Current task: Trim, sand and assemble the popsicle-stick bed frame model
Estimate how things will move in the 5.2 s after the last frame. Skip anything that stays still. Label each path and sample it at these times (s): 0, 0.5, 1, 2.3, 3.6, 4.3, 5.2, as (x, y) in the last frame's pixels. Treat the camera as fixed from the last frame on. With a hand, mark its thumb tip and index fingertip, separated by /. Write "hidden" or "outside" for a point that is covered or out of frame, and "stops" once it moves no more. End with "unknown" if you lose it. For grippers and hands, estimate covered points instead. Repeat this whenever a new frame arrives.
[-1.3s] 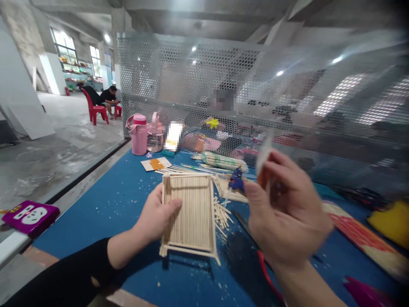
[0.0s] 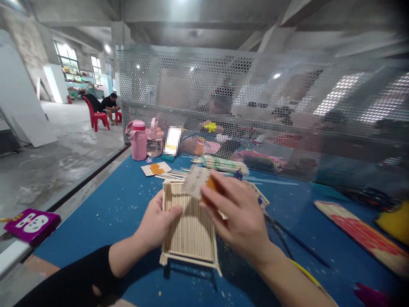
wooden stick bed frame model: (190, 224) (187, 205) (187, 208) (183, 224) (187, 199) (176, 194) (161, 182)
sandpaper piece with orange patch: (201, 183) (238, 189) (230, 193) (161, 187) (217, 187) (225, 175) (196, 203)
left hand: (186, 204)/(182, 192) (178, 198)/(179, 187) (179, 199)/(179, 189) (180, 204)/(184, 196) (175, 198)/(183, 175) (172, 188)/(180, 186) (162, 180)/(165, 174)
right hand: (209, 194)/(205, 181) (224, 201)/(237, 181) (218, 210)/(228, 190) (185, 193)/(172, 188) (225, 184)/(212, 177) (222, 185)/(220, 174) (192, 225)/(188, 206)

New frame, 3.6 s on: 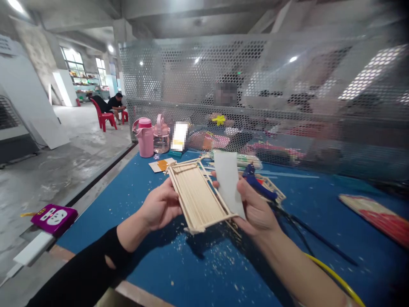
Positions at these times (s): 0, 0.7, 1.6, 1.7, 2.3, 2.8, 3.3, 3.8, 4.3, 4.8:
wooden stick bed frame model: (197, 194) (186, 190) (170, 178) (171, 177) (173, 182) (180, 187) (184, 190) (195, 213) (195, 218) (195, 219)
sandpaper piece with orange patch: (228, 182) (237, 169) (206, 198) (190, 210) (226, 191) (220, 187) (232, 184) (225, 160) (213, 165) (227, 161)
left hand: (185, 193)/(192, 171) (181, 184)/(189, 181) (170, 176)/(173, 170) (171, 176)/(174, 170) (172, 179)/(173, 172) (175, 183)/(178, 175) (177, 184)/(183, 179) (182, 189)/(196, 192) (181, 189)/(196, 193) (178, 190)/(194, 194)
right hand: (237, 178)/(222, 172) (234, 180)/(231, 168) (203, 220)/(198, 201) (201, 222)/(196, 204) (219, 209)/(218, 191) (221, 203)/(219, 188) (232, 196)/(228, 184) (221, 176)/(216, 163) (218, 179)/(212, 165) (227, 175)/(221, 163)

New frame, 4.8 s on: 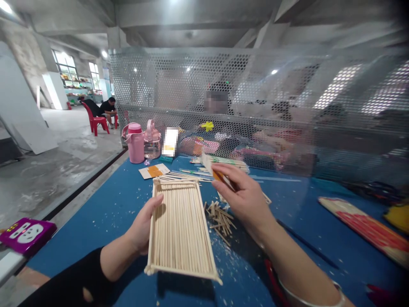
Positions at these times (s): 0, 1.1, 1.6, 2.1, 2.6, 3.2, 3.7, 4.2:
wooden stick bed frame model: (180, 229) (182, 229) (179, 227) (180, 230) (181, 227) (174, 215) (182, 235) (182, 244)
sandpaper piece with orange patch: (212, 167) (210, 168) (207, 173) (214, 171) (209, 173) (207, 190) stops
left hand: (164, 197)/(180, 202) (165, 197)/(181, 202) (163, 195)/(177, 198) (164, 196)/(180, 198) (165, 196)/(182, 200) (160, 190)/(175, 194) (169, 199)/(182, 204) (177, 202)/(188, 211)
right hand: (211, 181)/(206, 169) (209, 185)/(203, 175) (211, 186)/(206, 176) (214, 184)/(208, 174) (212, 187)/(205, 179) (215, 178)/(211, 174) (199, 183)/(191, 189) (168, 186)/(170, 192)

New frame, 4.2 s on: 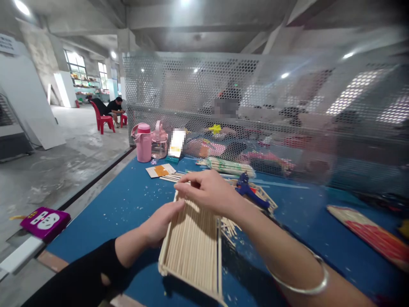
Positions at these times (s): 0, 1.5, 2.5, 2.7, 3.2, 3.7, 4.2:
wooden stick bed frame model: (192, 240) (216, 207) (226, 204) (227, 205) (214, 209) (216, 214) (215, 214)
left hand: (188, 200)/(197, 210) (196, 214)/(189, 203) (192, 214)/(191, 214) (183, 204)/(189, 203) (186, 207)/(187, 210) (197, 226)/(189, 212) (196, 230)/(199, 206)
right hand: (180, 184)/(180, 191) (219, 215)/(217, 200) (233, 202)/(235, 188) (234, 200)/(234, 190) (216, 209)/(217, 199) (211, 220)/(214, 208) (214, 215)/(211, 201)

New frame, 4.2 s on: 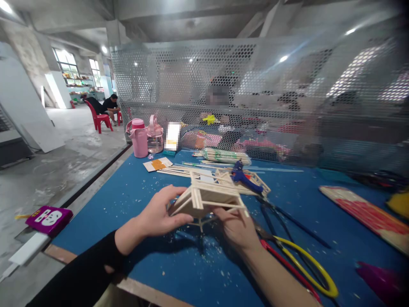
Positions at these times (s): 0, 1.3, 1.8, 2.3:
wooden stick bed frame model: (208, 200) (175, 184) (182, 179) (174, 178)
sandpaper piece with orange patch: (207, 177) (207, 177) (209, 182) (210, 167)
left hand: (190, 215)/(192, 193) (166, 191)/(180, 186) (167, 191)/(174, 184) (160, 189)/(168, 182)
right hand: (206, 201)/(204, 188) (222, 201)/(215, 192) (210, 181)/(212, 178) (209, 157)/(206, 157)

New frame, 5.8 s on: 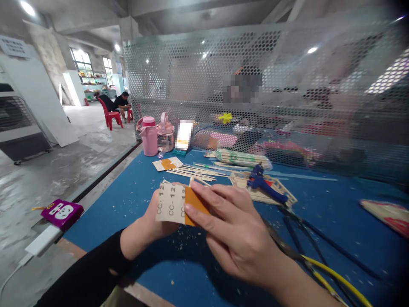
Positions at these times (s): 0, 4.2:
wooden stick bed frame model: (166, 182) (187, 226)
right hand: (211, 216)/(185, 202) (203, 213)/(187, 204)

